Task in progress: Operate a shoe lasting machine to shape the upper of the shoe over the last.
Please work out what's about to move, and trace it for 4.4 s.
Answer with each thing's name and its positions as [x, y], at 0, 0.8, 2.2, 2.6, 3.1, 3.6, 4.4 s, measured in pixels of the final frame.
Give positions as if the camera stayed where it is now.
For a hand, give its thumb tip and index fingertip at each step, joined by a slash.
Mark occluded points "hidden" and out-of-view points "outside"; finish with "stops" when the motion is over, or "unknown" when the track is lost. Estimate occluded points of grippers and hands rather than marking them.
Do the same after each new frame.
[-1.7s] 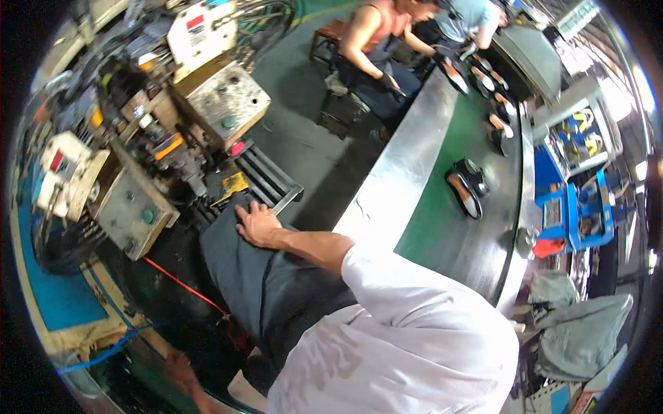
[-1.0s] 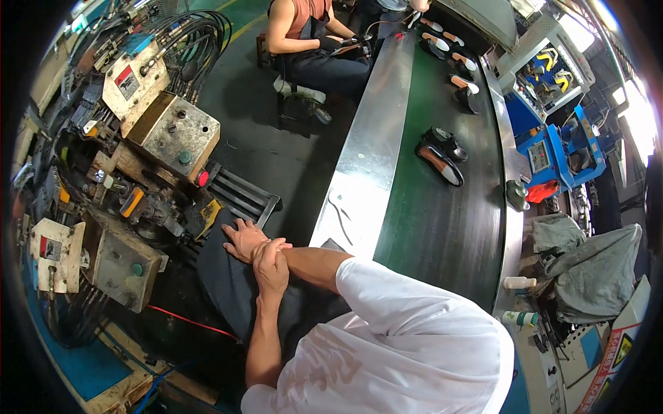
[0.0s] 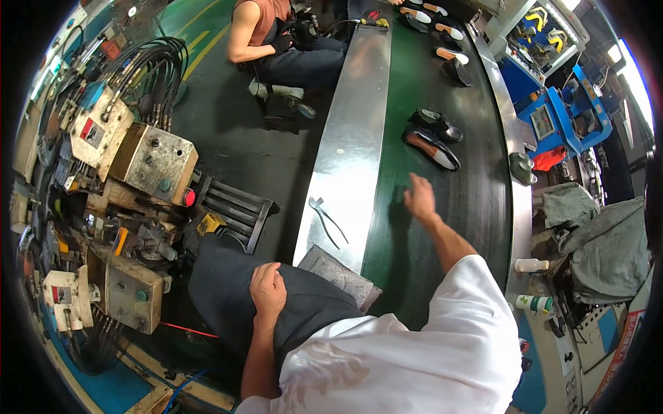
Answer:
black leather shoe on a last: [432, 148] [425, 153] [233, 284] [235, 281] [237, 278] [240, 276] [173, 257]
left hand: [276, 273]/[277, 265] [282, 267]/[284, 260] [190, 276]/[187, 267] [192, 267]/[189, 261] [189, 269]/[191, 255] [183, 269]/[194, 257] [168, 262]/[169, 259]
right hand: [406, 192]/[411, 175] [422, 181]/[436, 180] [244, 291]/[241, 268] [245, 291]/[245, 266] [244, 288]/[245, 266] [246, 285]/[251, 262] [215, 293]/[180, 283]

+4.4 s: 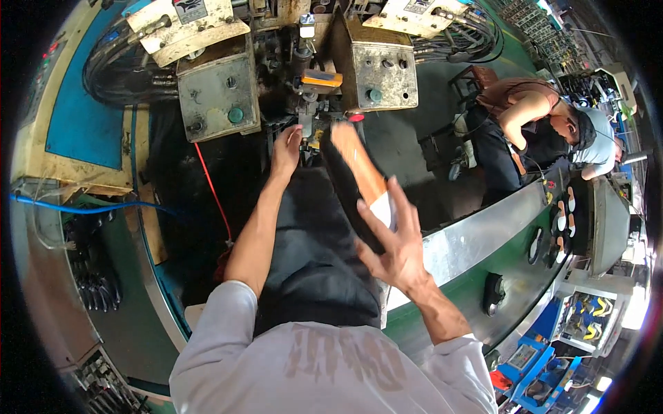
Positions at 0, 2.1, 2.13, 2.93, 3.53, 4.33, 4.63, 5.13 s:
black leather shoe on a last: [359, 174] outside stops
left hand: [290, 135]/[291, 132] [295, 170]/[294, 166] [295, 170]/[294, 167] [282, 177]/[276, 167] [276, 171]/[269, 166] [281, 170]/[275, 168] stops
right hand: [354, 241]/[349, 204] [274, 29]/outside [274, 28]/outside [297, 187]/[305, 168] [289, 179]/[295, 175] [296, 178]/[302, 170] stops

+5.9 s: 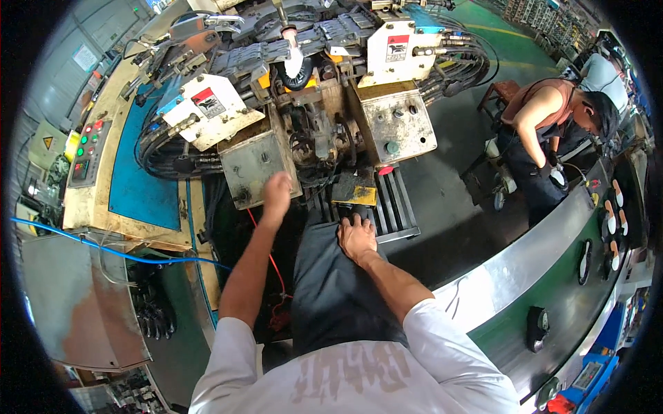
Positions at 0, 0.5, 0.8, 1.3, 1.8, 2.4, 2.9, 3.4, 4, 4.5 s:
black leather shoe on a last: [293, 62] [307, 97] [312, 109] [306, 186] [346, 279] [340, 281] [341, 283] [314, 292] [176, 301] [167, 287]
metal lasting pliers: [455, 298] [455, 298] [455, 298] [455, 298] [454, 296] [450, 289] [356, 240] [371, 246] [351, 240] [364, 248]
left hand: [288, 178]/[288, 177] [285, 91]/[300, 96] [299, 102]/[305, 100] [319, 218]/[287, 171] [355, 291]/[331, 262] [353, 272]/[328, 256] [358, 272]/[334, 255] [343, 279]/[333, 259] [202, 317]/[177, 302] [183, 313]/[175, 289]
right hand: [341, 229]/[346, 222] [346, 226]/[352, 223] [349, 224]/[355, 222] [369, 234]/[371, 224] [442, 313]/[460, 305] [448, 294]/[448, 295] [381, 246]/[384, 237] [390, 250]/[390, 240] [381, 263]/[381, 255] [387, 260]/[389, 252]

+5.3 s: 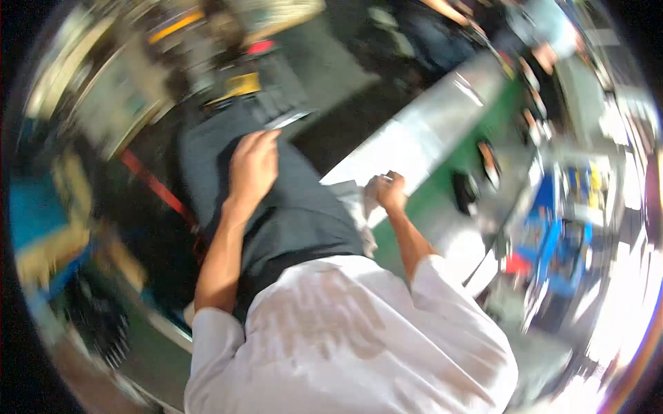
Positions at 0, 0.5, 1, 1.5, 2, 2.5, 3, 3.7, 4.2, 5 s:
black leather shoe on a last: [465, 193] [472, 191] [457, 204] [421, 170] [260, 185] [256, 172] [271, 143] outside outside outside
metal lasting pliers: [379, 182] [383, 168] stops
left hand: [275, 145]/[279, 133] [272, 154]/[282, 147] [278, 150]/[288, 143] [351, 126]/[351, 99] [233, 121]/[230, 121] [232, 117]/[228, 120] [229, 104]/[235, 103] [212, 119]/[203, 113] [211, 121]/[206, 121] [207, 125]/[204, 128]
right hand: [388, 180]/[397, 172] [461, 206]/[477, 202] [445, 203]/[456, 207] [415, 163]/[380, 156] [298, 211]/[286, 158] [295, 209]/[270, 189] [302, 193]/[287, 164] [167, 13]/outside [160, 39]/outside outside

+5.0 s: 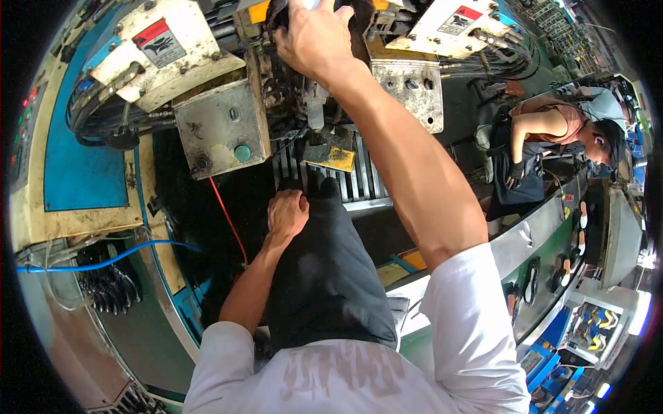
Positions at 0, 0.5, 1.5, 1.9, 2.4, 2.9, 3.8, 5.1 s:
black leather shoe on a last: [308, 10] outside outside outside outside outside outside [329, 70]
left hand: [303, 200]/[299, 199] [303, 199]/[299, 196] [297, 198]/[294, 197] [302, 197]/[298, 194] [302, 197]/[298, 200] [300, 198]/[297, 196] [288, 190]/[286, 189] [308, 50]/[318, 52]
right hand: [287, 40]/outside [283, 31]/outside [308, 211]/[314, 201] [312, 209]/[319, 202] [312, 210]/[319, 201] [311, 210]/[318, 202] [302, 212]/[310, 200] [322, 204]/[329, 198]

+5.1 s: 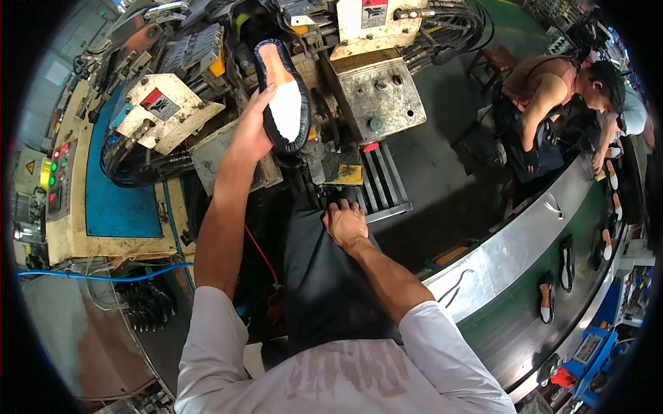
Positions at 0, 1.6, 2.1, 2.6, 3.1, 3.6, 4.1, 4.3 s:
black leather shoe on a last: [282, 96] [200, 332] [186, 359] [185, 361] hidden hidden hidden hidden
left hand: [267, 86]/[280, 85] [209, 326]/[191, 321] [202, 359]/[187, 346] [200, 360]/[185, 344] [211, 346]/[207, 348] [397, 278]/[402, 281] [364, 260]/[371, 259] [293, 253]/[299, 253]
right hand: [327, 215]/[334, 210] [285, 304]/[286, 298] [287, 297]/[291, 287] [291, 299]/[295, 288] [295, 300]/[290, 295] [458, 290]/[460, 284] [529, 321]/[545, 313] [533, 312]/[547, 299]

